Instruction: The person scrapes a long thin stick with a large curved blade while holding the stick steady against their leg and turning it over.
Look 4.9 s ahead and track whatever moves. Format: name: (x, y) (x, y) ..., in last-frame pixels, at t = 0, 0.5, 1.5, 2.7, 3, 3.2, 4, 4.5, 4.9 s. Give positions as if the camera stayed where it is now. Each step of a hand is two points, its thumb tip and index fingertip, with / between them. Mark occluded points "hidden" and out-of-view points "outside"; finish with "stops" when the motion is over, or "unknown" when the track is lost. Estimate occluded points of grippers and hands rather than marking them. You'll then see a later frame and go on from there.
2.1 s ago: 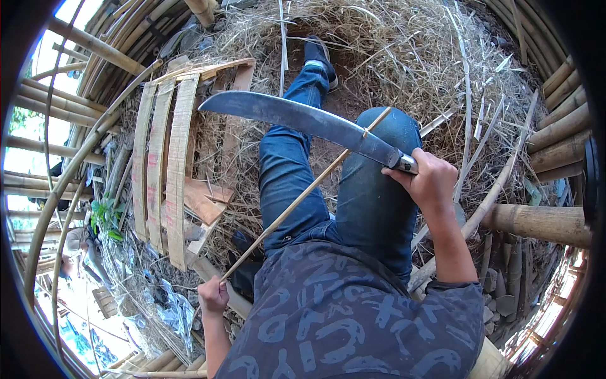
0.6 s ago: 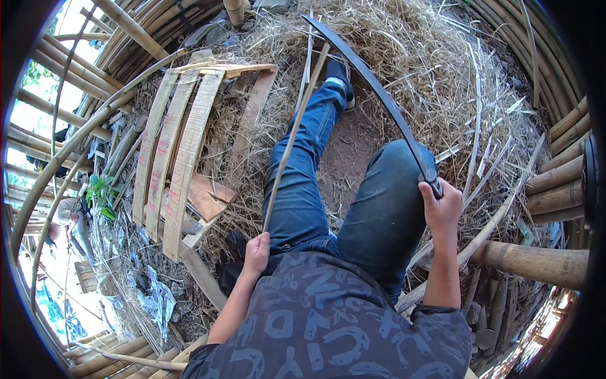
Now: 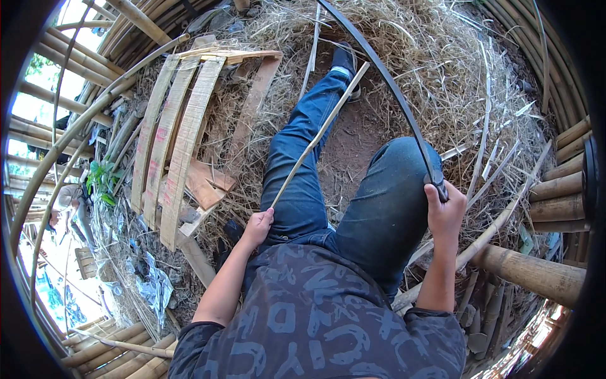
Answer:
large curved machete: (393, 87) (378, 91) (369, 105) (382, 109) (384, 104) (371, 113) (367, 119) (376, 116) (377, 119)
long thin bamboo stick: (314, 142) (361, 127) (362, 183) (343, 194) (337, 198) (339, 200) (340, 204) (323, 206) (328, 210)
left hand: (271, 209)/(267, 227) (289, 208)/(285, 226) (292, 231)/(283, 240) (266, 239)/(256, 247) (261, 243)/(251, 251) (278, 239)/(269, 248) (275, 253)/(263, 258) (249, 260)/(238, 268) (243, 269)/(233, 276)
right hand: (423, 184)/(437, 198) (415, 183)/(429, 197) (408, 186)/(426, 197) (420, 182)/(440, 200) (419, 181)/(440, 200) (417, 184)/(441, 202) (416, 188)/(440, 202) (420, 184)/(443, 204) (421, 187)/(445, 203)

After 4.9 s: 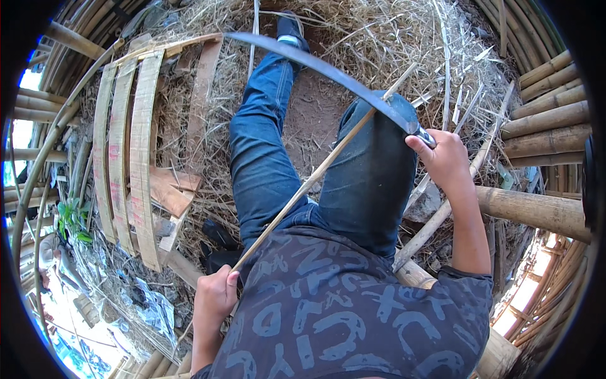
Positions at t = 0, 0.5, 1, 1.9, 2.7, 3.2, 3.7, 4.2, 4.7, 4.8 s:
large curved machete: (341, 78) (324, 91) (340, 78) (333, 101) (418, 59) (455, 70) (341, 68) (382, 48) (336, 78) (337, 92)
long thin bamboo stick: (308, 184) (302, 193) (308, 183) (314, 175) (330, 176) (349, 138) (348, 142) (343, 149) stops
left hand: (237, 271)/(229, 281) (229, 288)/(222, 299) (241, 276)/(234, 287) (244, 264)/(239, 274) (256, 254)/(251, 262) (275, 229)/(271, 240) (273, 237)/(267, 246) (270, 247)/(265, 255) (267, 244)/(261, 252) (262, 245)/(257, 253)
right hand: (403, 140)/(429, 153) (398, 146)/(426, 154) (408, 137)/(435, 143) (413, 149)/(444, 145) (448, 115)/(456, 140) (445, 125)/(430, 144) (409, 128)/(427, 130) (440, 110)/(457, 117) (411, 128)/(436, 129) (416, 125)/(440, 125)

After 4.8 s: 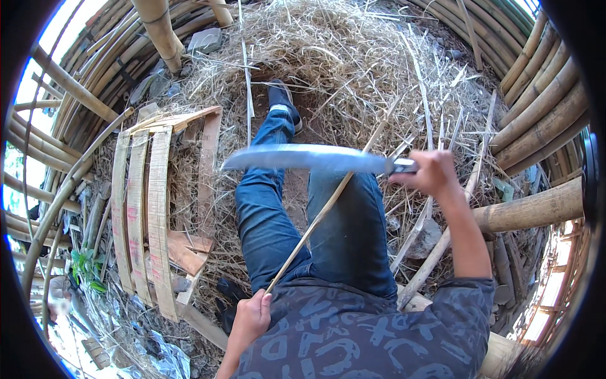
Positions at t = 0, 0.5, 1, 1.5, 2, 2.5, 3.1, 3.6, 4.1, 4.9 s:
large curved machete: (320, 157) (341, 133) (405, 120) (348, 116) (392, 123) (381, 99) (332, 132) (357, 104) (335, 130) (400, 137)
long thin bamboo stick: (329, 204) (333, 206) (339, 204) (342, 210) (335, 215) (329, 213) (327, 210) (331, 208) (333, 202) (342, 200)
left hand: (269, 294)/(264, 302) (267, 297)/(266, 304) (268, 295)/(267, 304) (254, 292)/(250, 300) (250, 297)/(247, 303) (251, 299)/(247, 306) (254, 300)/(251, 308) (259, 298)/(259, 302) (262, 294)/(261, 300) (273, 292)/(272, 299)
right hand: (392, 174)/(416, 167) (411, 161)/(431, 157) (422, 162)/(421, 185) (409, 177)/(430, 182) (428, 165)/(441, 184) (418, 168)/(430, 184) (400, 174)/(423, 174) (413, 160)/(433, 167) (401, 173)/(426, 170) (405, 173)/(402, 192)

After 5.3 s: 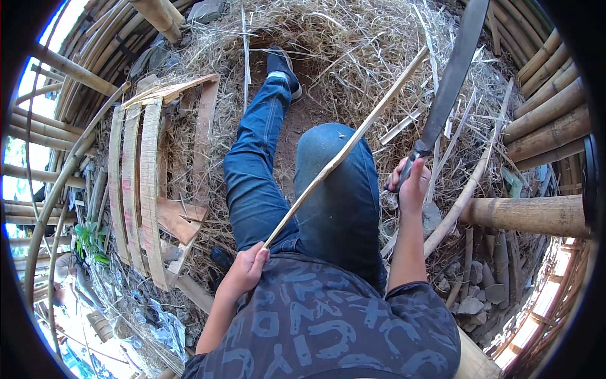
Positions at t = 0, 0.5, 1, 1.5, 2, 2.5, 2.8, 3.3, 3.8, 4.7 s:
large curved machete: (449, 90) (287, 114) (290, 131) (412, 58) (435, 76) (375, 93) (353, 93) (358, 95) (350, 98) (350, 100)
long thin bamboo stick: (341, 156) (335, 157) (336, 160) (326, 159) (335, 153) (340, 146) (342, 143) (344, 145) (337, 145) (319, 175)
left hand: (265, 249)/(264, 259) (264, 248)/(260, 255) (266, 252)/(262, 259) (263, 254)/(259, 262) (267, 253)/(265, 263) (271, 246)/(268, 263) (275, 245)/(272, 261) (284, 244)/(277, 255) (286, 240)/(283, 246) (279, 239)/(271, 244)
right hand: (424, 156)/(401, 169) (360, 173)/(386, 172) (371, 167)/(403, 157) (443, 120)/(460, 135) (436, 126)/(426, 149) (378, 165)/(375, 186) (367, 166)/(373, 187) (368, 166)/(376, 188) (366, 166)/(375, 187) (365, 170)/(374, 188)

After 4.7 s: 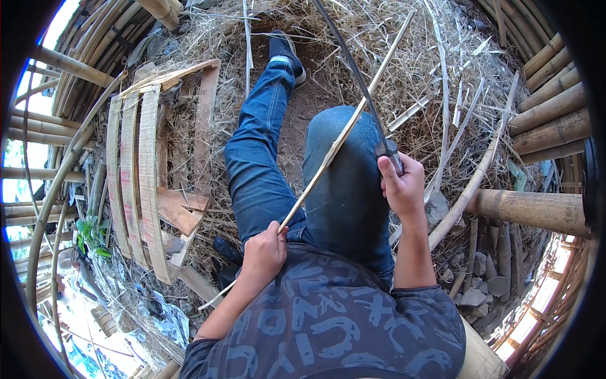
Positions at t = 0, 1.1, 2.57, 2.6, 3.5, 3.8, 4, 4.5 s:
large curved machete: (362, 83) (296, 111) (324, 84) (324, 85) (310, 99) (325, 75) (340, 77) (367, 65)
long thin bamboo stick: (327, 162) (314, 169) (305, 176) (305, 176) (305, 178) (301, 182) stops
left hand: (285, 229)/(277, 235) (265, 227)/(256, 238) (263, 232)/(251, 242) (263, 232)/(251, 242) (260, 232)/(250, 243) (253, 237)/(244, 248) stops
right hand: (377, 157)/(386, 176) (365, 173)/(400, 173) (396, 143)/(426, 142) (397, 142)/(427, 142) (390, 148)/(426, 149) (401, 130)/(433, 131) (411, 130)/(442, 131) (428, 126)/(454, 138)

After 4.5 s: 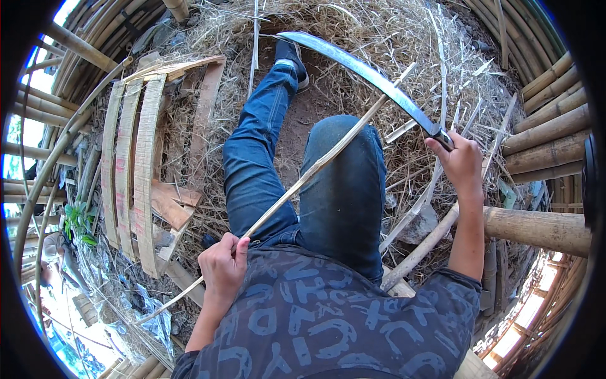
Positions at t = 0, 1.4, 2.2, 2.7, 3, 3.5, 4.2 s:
large curved machete: (373, 78) (425, 82) (396, 70) (334, 79) (336, 84) (344, 93) (331, 85)
long thin bamboo stick: (295, 188) (260, 180) (263, 177) (286, 196) stops
left hand: (247, 238)/(236, 250) (217, 248)/(212, 259) (221, 243)/(219, 256) (234, 257)/(229, 268) stops
right hand: (426, 141)/(449, 153) (451, 134)/(462, 150) (410, 141)/(408, 163) (390, 151)/(406, 149) (397, 150)/(414, 149) (409, 151)/(428, 148) (397, 146)/(419, 146)

